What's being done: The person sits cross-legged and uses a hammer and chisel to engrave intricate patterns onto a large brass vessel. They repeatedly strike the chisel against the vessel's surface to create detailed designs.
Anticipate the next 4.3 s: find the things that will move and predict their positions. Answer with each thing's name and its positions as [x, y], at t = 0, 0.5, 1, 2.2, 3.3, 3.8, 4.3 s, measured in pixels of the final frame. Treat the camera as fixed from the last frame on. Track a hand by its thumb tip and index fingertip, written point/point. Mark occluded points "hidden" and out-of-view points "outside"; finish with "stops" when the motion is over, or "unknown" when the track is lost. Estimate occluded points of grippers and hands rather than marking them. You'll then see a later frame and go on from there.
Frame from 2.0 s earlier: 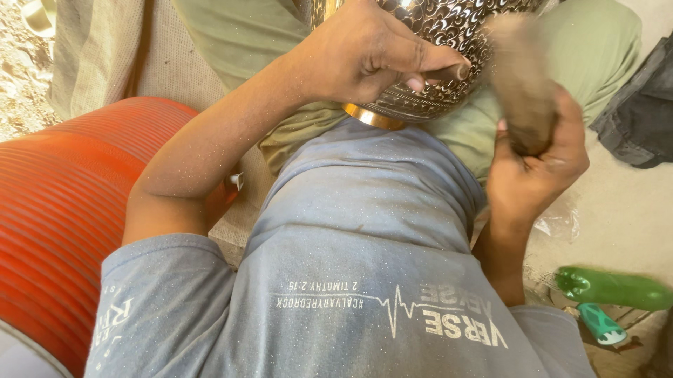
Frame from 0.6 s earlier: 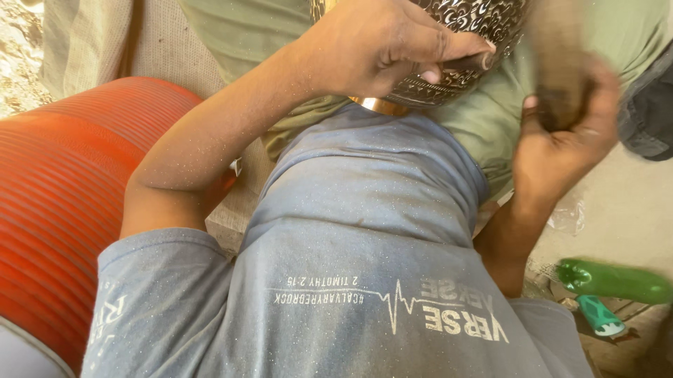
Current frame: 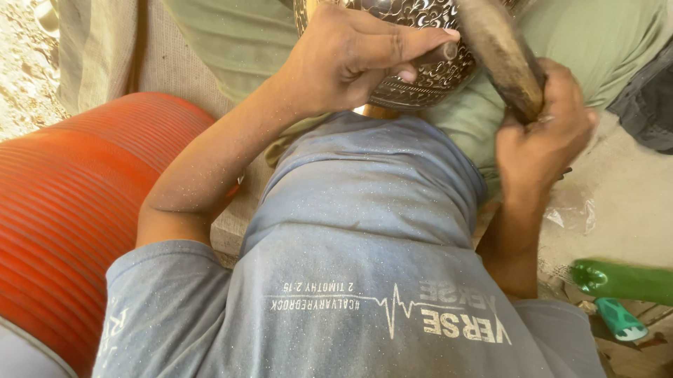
small metal chisel: [440, 53] [426, 49] [424, 51] [435, 53] [415, 35] [450, 58] [418, 36]
flat wooden mallet: [503, 55] [513, 52] [601, 64] [599, 76] [610, 51] [598, 85] [636, 35]
left hand: [405, 66]/[445, 38] [391, 53]/[435, 29] [382, 52]/[429, 32] [376, 60]/[432, 38] [390, 54]/[414, 19] [392, 69]/[447, 40] [387, 57]/[417, 13]
right hand: [526, 83]/[534, 65] [545, 85]/[566, 62] [553, 97]/[565, 58] [536, 85]/[570, 47] [563, 58]/[578, 20] [533, 84]/[580, 50] [588, 62]/[592, 28]

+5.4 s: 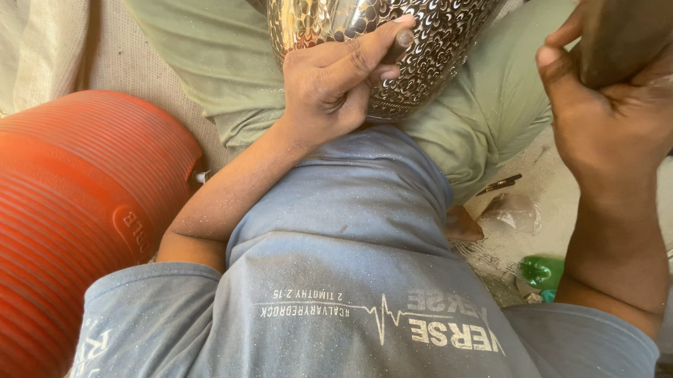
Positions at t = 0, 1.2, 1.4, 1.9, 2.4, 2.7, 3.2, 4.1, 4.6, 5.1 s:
small metal chisel: [400, 44] [409, 44] [411, 45] [397, 30] [393, 34] [389, 31] [383, 48] [385, 37] [389, 32] [387, 40]
flat wooden mallet: [626, 37] [542, 35] [516, 34] [523, 20] [641, 12] [574, 13] [482, 16] [470, 14] [531, 18] [453, 16]
left hand: [378, 61]/[399, 29] [374, 66]/[407, 26] [376, 66]/[406, 30] [386, 56]/[391, 12] [388, 57]/[387, 17] [387, 48]/[384, 7] [385, 47]/[379, 5] [377, 49]/[384, 5] [379, 49]/[388, 9] [384, 51]/[389, 13]
right hand: [570, 74]/[604, 34] [532, 65]/[544, 10] [531, 68]/[551, 24] [555, 46]/[548, 5] [609, 46]/[600, 3] [618, 36]/outside [613, 45]/outside [606, 44]/outside [589, 50]/[562, 11] [586, 72]/[571, 49]

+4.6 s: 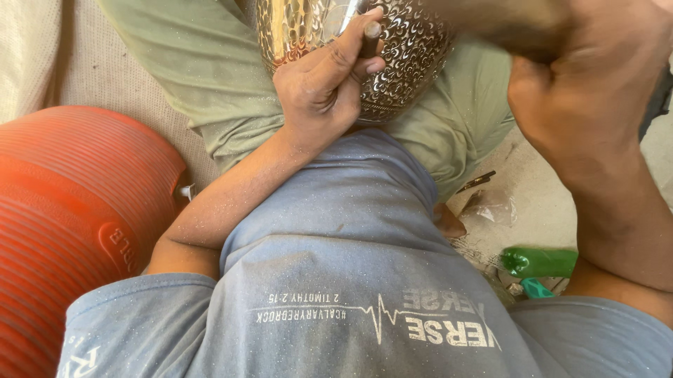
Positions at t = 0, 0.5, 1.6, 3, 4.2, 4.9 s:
small metal chisel: [370, 38] [369, 45] [373, 40] [361, 51] [358, 58] [354, 59]
flat wooden mallet: [500, 23] [428, 24] [626, 47] [504, 72] [392, 38] [423, 36]
left hand: [361, 55]/[369, 15] [366, 56]/[371, 19] [371, 53]/[375, 14] [362, 67]/[383, 25] [357, 75]/[379, 42] [358, 75]/[377, 53]
right hand: [551, 52]/[526, 16] [550, 73]/[536, 52] [555, 71]/[564, 56] [487, 95]/[498, 99] [465, 98]/[476, 83] [481, 107]/[492, 71]

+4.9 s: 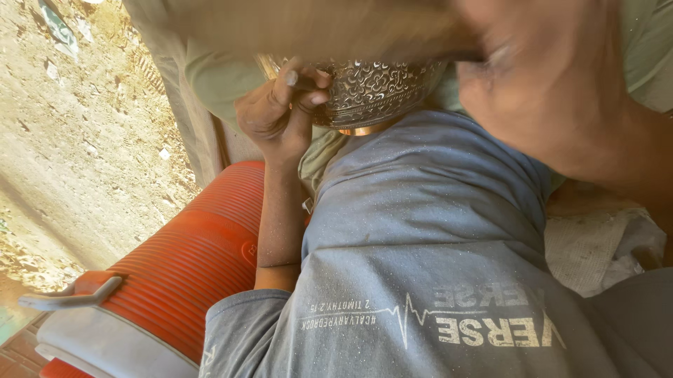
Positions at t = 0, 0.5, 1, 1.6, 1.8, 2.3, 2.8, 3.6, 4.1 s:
small metal chisel: [299, 81] [303, 82] [304, 80] [302, 70] [313, 63] [307, 57] [293, 57] [285, 60] [287, 60]
flat wooden mallet: [326, 29] [347, 44] [333, 34] [491, 8] [444, 13] hidden hidden [333, 15] outside
left hand: [322, 86]/[310, 66] [324, 84]/[313, 66] [326, 88]/[317, 73] [327, 78]/[294, 52] [331, 75]/[305, 42] [329, 69]/[294, 42] [324, 66]/[280, 36] [318, 67]/[272, 41] [320, 68]/[278, 41]
right hand: [474, 50]/[437, 9] [486, 56]/[446, 9] [505, 52]/[447, 6] [480, 31]/[476, 17] [503, 41]/[506, 22] [484, 0]/outside outside [483, 2]/[518, 14] [482, 20]/[523, 36]

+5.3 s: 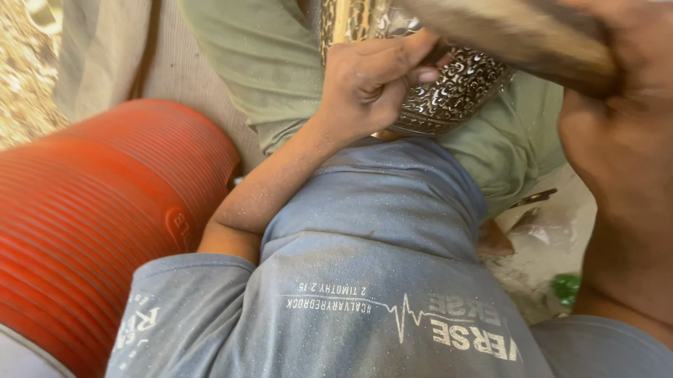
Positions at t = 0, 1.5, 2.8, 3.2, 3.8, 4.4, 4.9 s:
engraved brass vessel: [421, 65] hidden [412, 40] [426, 23] [414, 29] [396, 38] [396, 38]
small metal chisel: [437, 53] hidden hidden hidden hidden [494, 63] [472, 66]
flat wooden mallet: [515, 37] [546, 86] [519, 86] [533, 59] [558, 76] [564, 67] [566, 69]
right hand: [565, 85]/[573, 70] [483, 154]/[520, 133] [525, 50]/[513, 33] [527, 43]/[500, 34] [526, 81]/[526, 71] [512, 126]/[574, 99] [575, 105]/[619, 61]

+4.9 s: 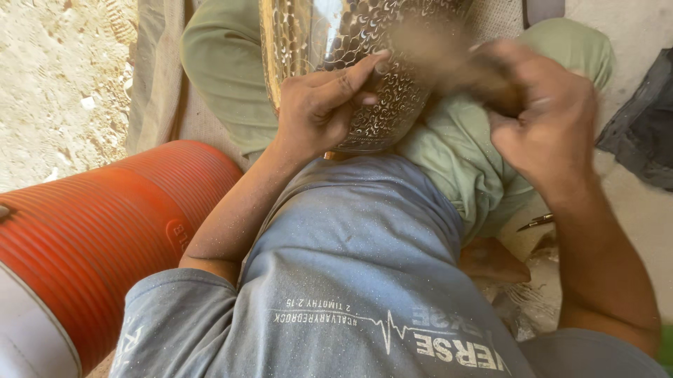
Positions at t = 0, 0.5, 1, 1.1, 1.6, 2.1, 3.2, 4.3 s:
small metal chisel: [376, 71] [379, 78] [391, 89] [401, 83] [408, 91] [404, 88] [424, 78] [385, 91]
flat wooden mallet: [457, 65] [492, 60] [466, 83] [468, 68] [482, 91] [462, 88] [555, 95] [456, 88]
left hand: [357, 88]/[381, 56] [372, 96]/[385, 61] [389, 98]/[409, 66] [391, 97]/[416, 68] [395, 96]/[428, 70] [394, 98]/[420, 74] [380, 95]/[428, 63] [352, 102]/[381, 79]
right hand: [481, 94]/[490, 52] [490, 99]/[494, 63] [515, 115]/[522, 74] [521, 117]/[527, 75] [530, 122]/[541, 89] [523, 129]/[533, 112] [479, 115]/[504, 104] [491, 116]/[487, 91]

